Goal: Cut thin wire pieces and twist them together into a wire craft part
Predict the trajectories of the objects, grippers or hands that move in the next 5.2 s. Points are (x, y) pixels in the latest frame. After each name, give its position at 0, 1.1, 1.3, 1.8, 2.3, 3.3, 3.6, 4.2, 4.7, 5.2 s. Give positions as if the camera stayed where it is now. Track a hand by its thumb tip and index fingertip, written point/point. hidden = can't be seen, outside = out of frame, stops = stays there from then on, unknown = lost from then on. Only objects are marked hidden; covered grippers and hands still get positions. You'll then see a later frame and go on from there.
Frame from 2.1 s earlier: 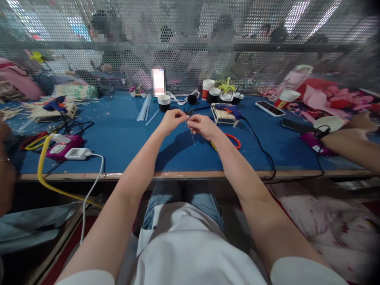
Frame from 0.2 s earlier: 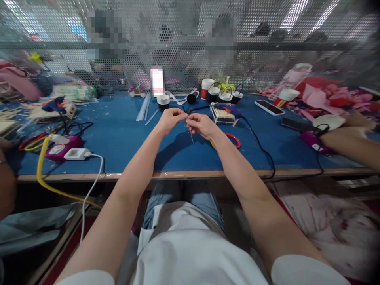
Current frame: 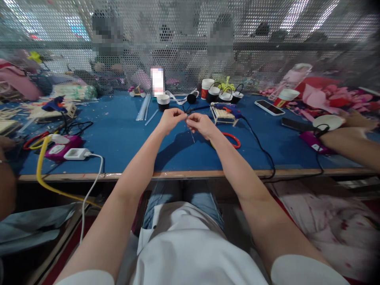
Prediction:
thin twisted silver wire piece: (191, 129) (190, 129) (191, 130) (189, 131) (190, 135) (186, 132) stops
left hand: (187, 115)/(184, 117) (187, 118)/(184, 120) (189, 116)/(184, 119) (188, 118)/(185, 120) (194, 126)/(190, 128) stops

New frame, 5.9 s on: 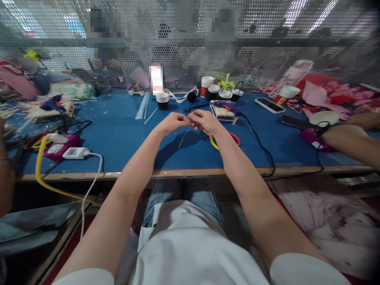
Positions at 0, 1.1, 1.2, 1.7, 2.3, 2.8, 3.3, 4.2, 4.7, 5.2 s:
left hand: (191, 124)/(188, 125) (191, 125)/(188, 127) (191, 125)/(189, 127) (191, 124)/(190, 127) (190, 125)/(187, 127) (191, 125)/(188, 127) (187, 116)/(185, 118) (191, 121)/(187, 122) (190, 120)/(187, 123) (192, 123)/(190, 122)
right hand: (188, 115)/(191, 119) (187, 115)/(194, 121) (187, 115)/(194, 121) (188, 114)/(193, 121) (187, 116)/(195, 122) (187, 114)/(192, 121) (183, 123)/(188, 123) (188, 114)/(192, 119) stops

